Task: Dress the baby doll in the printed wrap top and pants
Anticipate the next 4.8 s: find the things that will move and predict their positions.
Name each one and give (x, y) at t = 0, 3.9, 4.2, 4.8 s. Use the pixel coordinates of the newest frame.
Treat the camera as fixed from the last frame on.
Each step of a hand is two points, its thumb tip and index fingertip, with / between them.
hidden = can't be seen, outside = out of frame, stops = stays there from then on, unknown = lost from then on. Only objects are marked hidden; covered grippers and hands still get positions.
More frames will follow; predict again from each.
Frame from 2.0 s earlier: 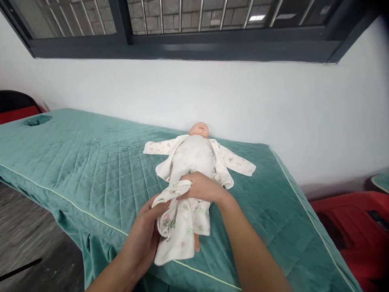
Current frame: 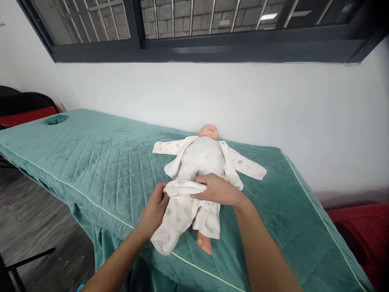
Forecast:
printed baby pants: (184, 213) (193, 203) stops
printed wrap top: (229, 162) (229, 162) (232, 166) (239, 168)
left hand: (174, 191)/(173, 189) (168, 160)/(168, 161) (178, 157)/(179, 156) (165, 146)/(166, 152)
right hand: (193, 194)/(199, 193) (291, 114)/(277, 115) (237, 160)/(238, 160) (248, 172)/(246, 170)

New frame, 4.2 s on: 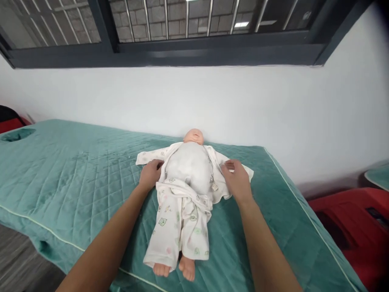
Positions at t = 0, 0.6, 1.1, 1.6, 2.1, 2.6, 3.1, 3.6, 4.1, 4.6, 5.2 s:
printed baby pants: (181, 221) (181, 221) (181, 221) (181, 221) (178, 227) (175, 228) (176, 223) (181, 210) stops
printed wrap top: (218, 172) (225, 174) (222, 175) (220, 162) stops
left hand: (162, 167)/(164, 165) (146, 157)/(149, 164) (133, 162)/(133, 163) (166, 174)/(165, 174) (162, 197)/(165, 194) (160, 192)/(161, 192) (160, 192)/(165, 189) (158, 176)/(158, 175) (173, 176)/(172, 173) (176, 164)/(173, 166) (170, 167)/(166, 166)
right hand: (222, 165)/(224, 164) (234, 175)/(233, 174) (234, 181)/(227, 178) (218, 191)/(213, 194) (189, 200)/(193, 201) (184, 208)/(190, 204) (190, 194)/(190, 190) (215, 172)/(216, 167) (200, 175)/(204, 172) (198, 175)/(201, 172) (209, 170)/(213, 167)

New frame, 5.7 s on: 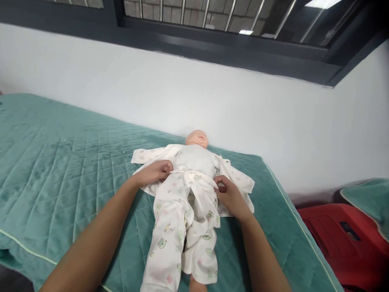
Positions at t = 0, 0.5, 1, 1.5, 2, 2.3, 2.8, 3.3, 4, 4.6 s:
printed baby pants: (184, 221) (185, 220) (191, 210) (193, 211) (191, 213) (189, 213) (191, 209) (190, 208) (191, 201) (191, 194)
left hand: (171, 176)/(169, 173) (171, 178)/(174, 177) (180, 177)/(181, 174) (174, 175)/(174, 176) (173, 160)/(174, 161) (184, 173)/(186, 167) (188, 159)/(186, 165) (181, 160)/(180, 162) (187, 150)/(183, 154) (189, 150)/(188, 154)
right hand: (212, 188)/(215, 187) (210, 190)/(211, 184) (214, 185)/(210, 177) (216, 183)/(212, 180) (220, 172)/(220, 173) (204, 181)/(208, 176) (207, 165)/(210, 171) (217, 164)/(220, 168) (209, 163)/(212, 168) (204, 158)/(209, 165)

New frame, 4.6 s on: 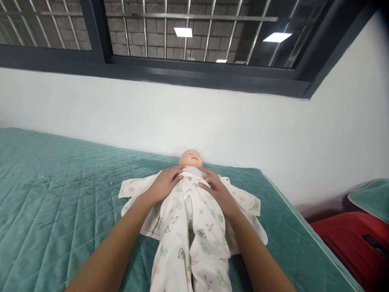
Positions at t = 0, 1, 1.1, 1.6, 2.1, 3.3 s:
printed baby pants: (191, 229) (194, 223) (193, 224) (191, 226) (191, 221) (190, 232)
baby doll: (191, 181) (191, 181) (191, 181) (191, 181) (191, 181) (198, 189)
left hand: (183, 174)/(183, 178) (183, 175)/(189, 171) (183, 179)/(189, 172) (170, 191)/(177, 179) (172, 196)/(177, 188) (175, 197)/(179, 197)
right hand: (200, 182)/(206, 189) (203, 178)/(196, 170) (202, 181)/(196, 170) (219, 195)/(212, 191) (216, 201)/(218, 208) (214, 205)/(211, 202)

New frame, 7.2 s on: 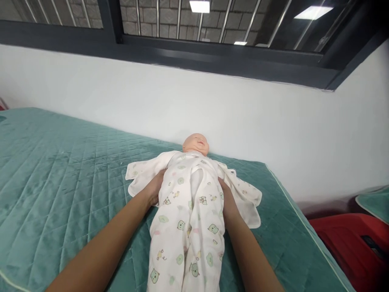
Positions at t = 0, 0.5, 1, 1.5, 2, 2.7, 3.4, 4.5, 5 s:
printed baby pants: (189, 219) (190, 219) (189, 219) (188, 218) (185, 229) (187, 227) (185, 232) (186, 224) (184, 241)
left hand: (177, 168)/(180, 173) (177, 175)/(178, 175) (174, 172)/(174, 169) (176, 161)/(181, 157) (180, 174)/(185, 172) (167, 179)/(171, 181) (164, 179)/(168, 182) outside outside

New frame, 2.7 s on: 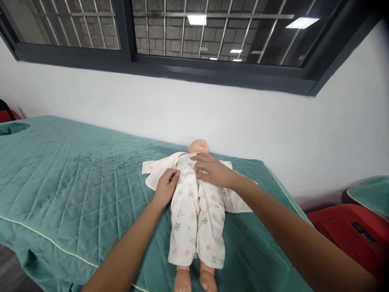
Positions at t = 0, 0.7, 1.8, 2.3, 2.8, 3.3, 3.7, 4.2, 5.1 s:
printed baby pants: (198, 211) (197, 213) (198, 206) (198, 216) (200, 204) (201, 213) (199, 217) (197, 219) (193, 220)
left hand: (179, 172)/(182, 175) (177, 172)/(180, 175) (174, 263)/(177, 262) (158, 287)/(162, 283) (210, 271)/(213, 266) (192, 270)/(202, 273) outside outside/(186, 289) (180, 205)/(185, 196)
right hand: (196, 174)/(196, 175) (196, 194)/(200, 203) (189, 257)/(186, 257) outside (225, 267)/(219, 267) (233, 291)/outside outside outside (220, 207)/(209, 194)

